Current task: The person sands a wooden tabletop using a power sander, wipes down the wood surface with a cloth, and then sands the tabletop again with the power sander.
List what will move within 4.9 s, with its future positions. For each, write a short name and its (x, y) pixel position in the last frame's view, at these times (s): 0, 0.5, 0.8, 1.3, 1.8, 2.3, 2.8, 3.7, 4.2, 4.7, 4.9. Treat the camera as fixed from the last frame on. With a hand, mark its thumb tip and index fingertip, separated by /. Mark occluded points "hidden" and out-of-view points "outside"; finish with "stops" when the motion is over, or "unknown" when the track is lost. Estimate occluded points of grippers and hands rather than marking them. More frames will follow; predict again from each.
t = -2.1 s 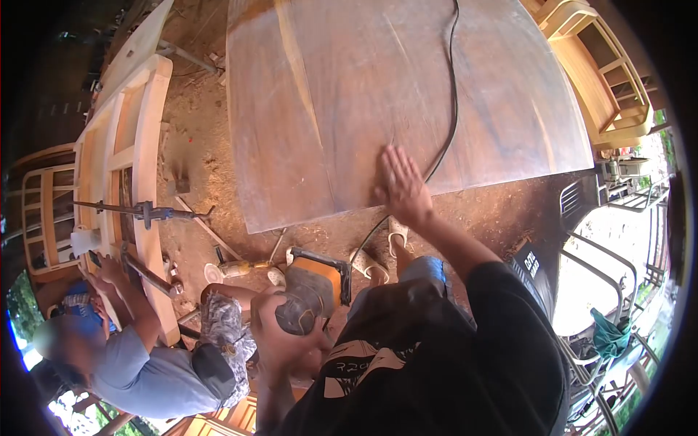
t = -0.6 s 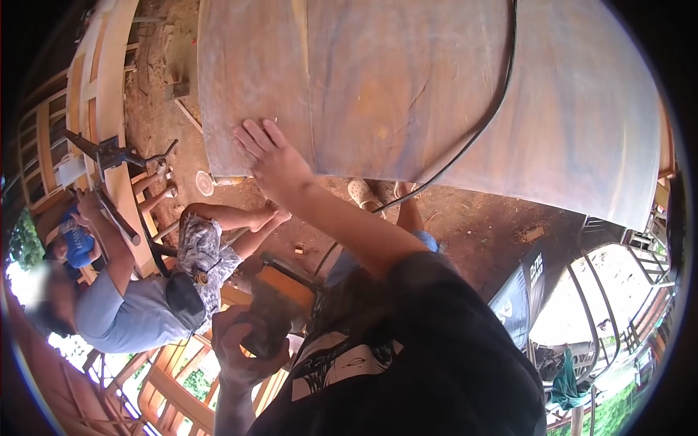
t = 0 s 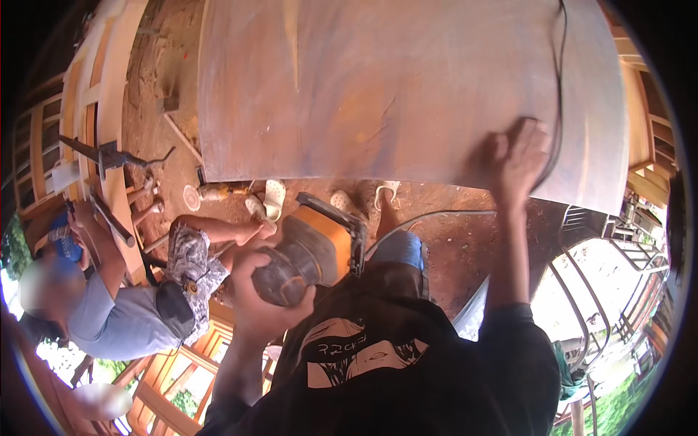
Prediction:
orange and black corded power sander: (309, 253) (211, 256) (166, 262) (165, 248) (184, 198) (205, 174) (204, 176) (534, 111) (556, 127) (532, 56) (469, 6)
left hand: (304, 289)/(265, 258) (202, 302)/(155, 282) (161, 303)/(124, 296) (155, 295)/(118, 285) (168, 264)/(117, 240) (175, 238)/(126, 203) (175, 218)/(133, 190) (588, 171)/(614, 124) (593, 181)/(617, 146) (581, 90)/(585, 48) (524, 17)/outside
right hand: (492, 136)/(522, 117) (449, 184)/(459, 145) (541, 176)/(556, 154) (626, 258)/(628, 219) (583, 264)/(578, 263) (577, 232)/(595, 227) (352, 133)/(368, 98) (579, 233)/(577, 233) (524, 325)/(525, 321) (551, 378)/(542, 389) (562, 404)/(554, 403)

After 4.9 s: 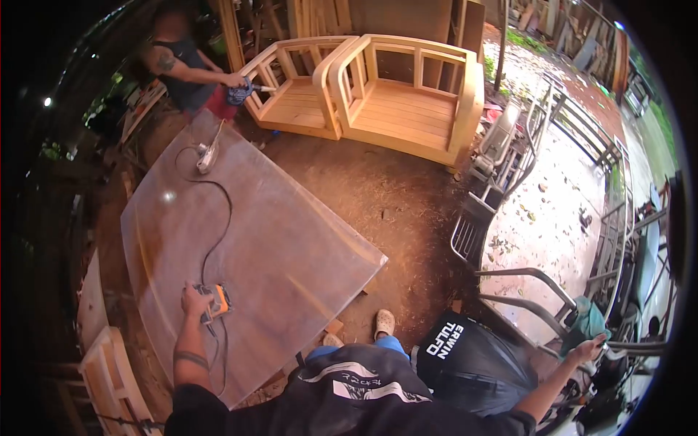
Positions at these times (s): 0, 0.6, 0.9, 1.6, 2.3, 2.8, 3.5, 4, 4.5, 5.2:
orange and black corded power sander: (213, 300) (199, 303) stops
teal cloth: (586, 327) (306, 248) (270, 261) (245, 177) (318, 204) (319, 265) (365, 264) (254, 287) (321, 281) (252, 341)
left hand: (210, 298)/(193, 283) (192, 301)/(175, 292) (251, 289)/(234, 272) (257, 180)/(245, 174) (305, 208)/(305, 196) (326, 280)/(324, 260) (349, 290)/(352, 272) (268, 312)/(264, 293) (344, 309)/(337, 282) (259, 390)/(250, 377)
right hand: (603, 335)/(601, 341) (316, 289)/(310, 276) (284, 336)/(280, 320) (434, 324)/(437, 323) (452, 361)/(454, 364) (427, 367)/(429, 369) (419, 381)/(418, 383) (395, 419)/(397, 418) (407, 429)/(407, 427) (391, 392)/(390, 390)

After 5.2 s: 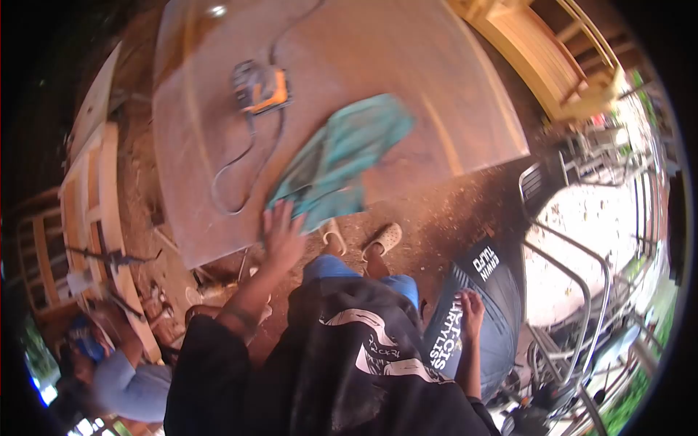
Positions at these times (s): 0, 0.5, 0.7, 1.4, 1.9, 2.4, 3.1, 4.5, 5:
orange and black corded power sander: (260, 87) (260, 87) (260, 87) (263, 87) (467, 67) (495, 113) (472, 103) stops
teal cloth: (336, 161) (263, 202) (237, 219) (184, 241) (217, 261) (146, 299) (187, 227) (186, 142) (194, 46)
left hand: (302, 234)/(300, 212) (294, 240)/(288, 215) (237, 248)/(226, 231) (183, 246)/(174, 244) (188, 270)/(195, 269) (130, 323)/(133, 309) (203, 217)/(177, 210) (205, 140)/(188, 124) (208, 31)/(195, 31)
right hand: (463, 296)/(460, 292) (378, 220)/(383, 214) (322, 173)/(331, 160) (246, 97)/(252, 55) (466, 60)/(481, 33) (499, 112)/(503, 83) (418, 93)/(429, 66) (398, 55)/(415, 48) (392, 53)/(406, 44)

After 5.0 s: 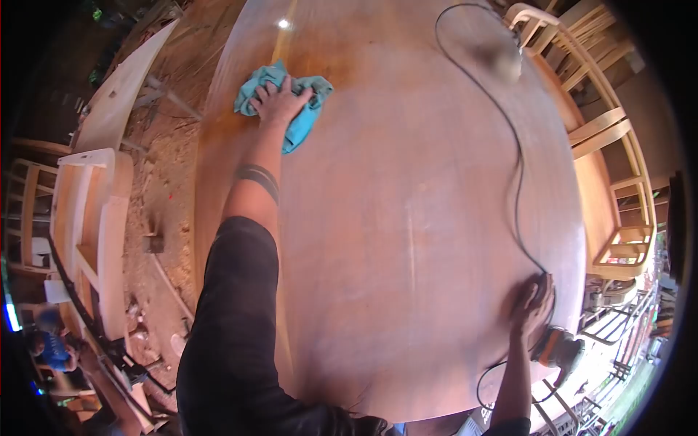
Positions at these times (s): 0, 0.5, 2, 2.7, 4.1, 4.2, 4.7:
teal cloth: (282, 101) (491, 181) (361, 137) (291, 153) (279, 169) (263, 120) (428, 396)
left hand: (315, 91)/(290, 74) (499, 215)/(512, 186) (388, 154)/(380, 124) (320, 155)/(304, 132) (293, 181)/(288, 153) (291, 118)/(279, 102) (408, 414)/(433, 398)

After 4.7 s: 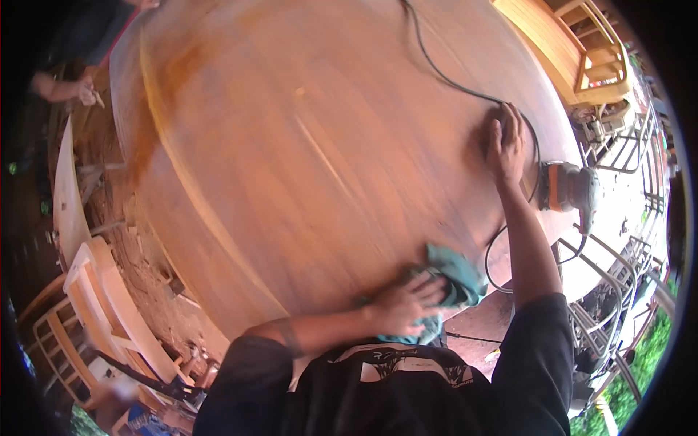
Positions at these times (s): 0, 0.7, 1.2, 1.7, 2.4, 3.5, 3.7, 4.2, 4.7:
teal cloth: (434, 292) (426, 296) (285, 348) (141, 162) (210, 301) (327, 329) (232, 267) (406, 285) (263, 173)
left hand: (422, 320)/(440, 293) (426, 322)/(439, 297) (305, 354)/(286, 338) (146, 152)/(133, 148) (214, 292)/(191, 286) (337, 347)/(329, 330) (233, 261)/(213, 240) (410, 303)/(429, 278) (294, 177)/(274, 159)
right hand: (497, 121)/(505, 104) (454, 186)/(465, 157) (351, 263)/(352, 225) (323, 209)/(331, 168) (328, 208)/(327, 173) (399, 341)/(378, 330) (435, 335)/(441, 314) (448, 330)/(462, 320) (468, 360)/(465, 360)

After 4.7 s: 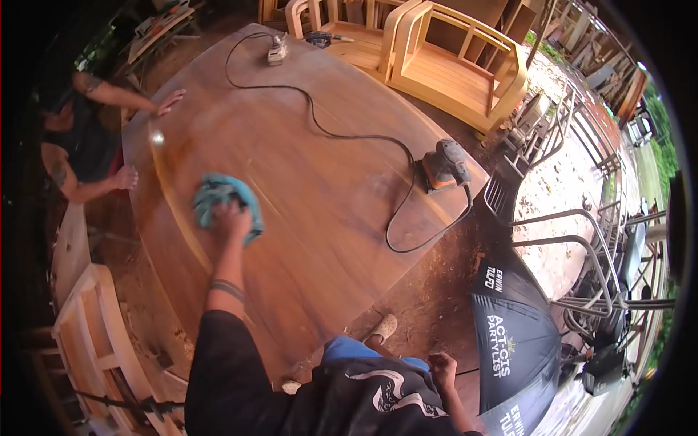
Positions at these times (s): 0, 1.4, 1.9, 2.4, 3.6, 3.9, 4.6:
orange and black corded power sander: (445, 167) (445, 167) (445, 167) (443, 166) (512, 164) (512, 159) (513, 176)
teal cloth: (228, 207) (327, 152) (216, 264) (279, 363) outside (468, 193) (480, 127)
left hand: (246, 208)/(235, 200) (330, 166)/(326, 147) (211, 275)/(199, 264) (257, 360)/(252, 351) (230, 12)/(182, 9) (478, 183)/(473, 170) (483, 112)/(473, 104)
right hand: (432, 358)/(429, 358) (432, 347)/(432, 345) (444, 357)/(442, 353) (455, 192)/(476, 168) (540, 164)/(530, 159) (541, 168)/(533, 161) (548, 172)/(539, 162)

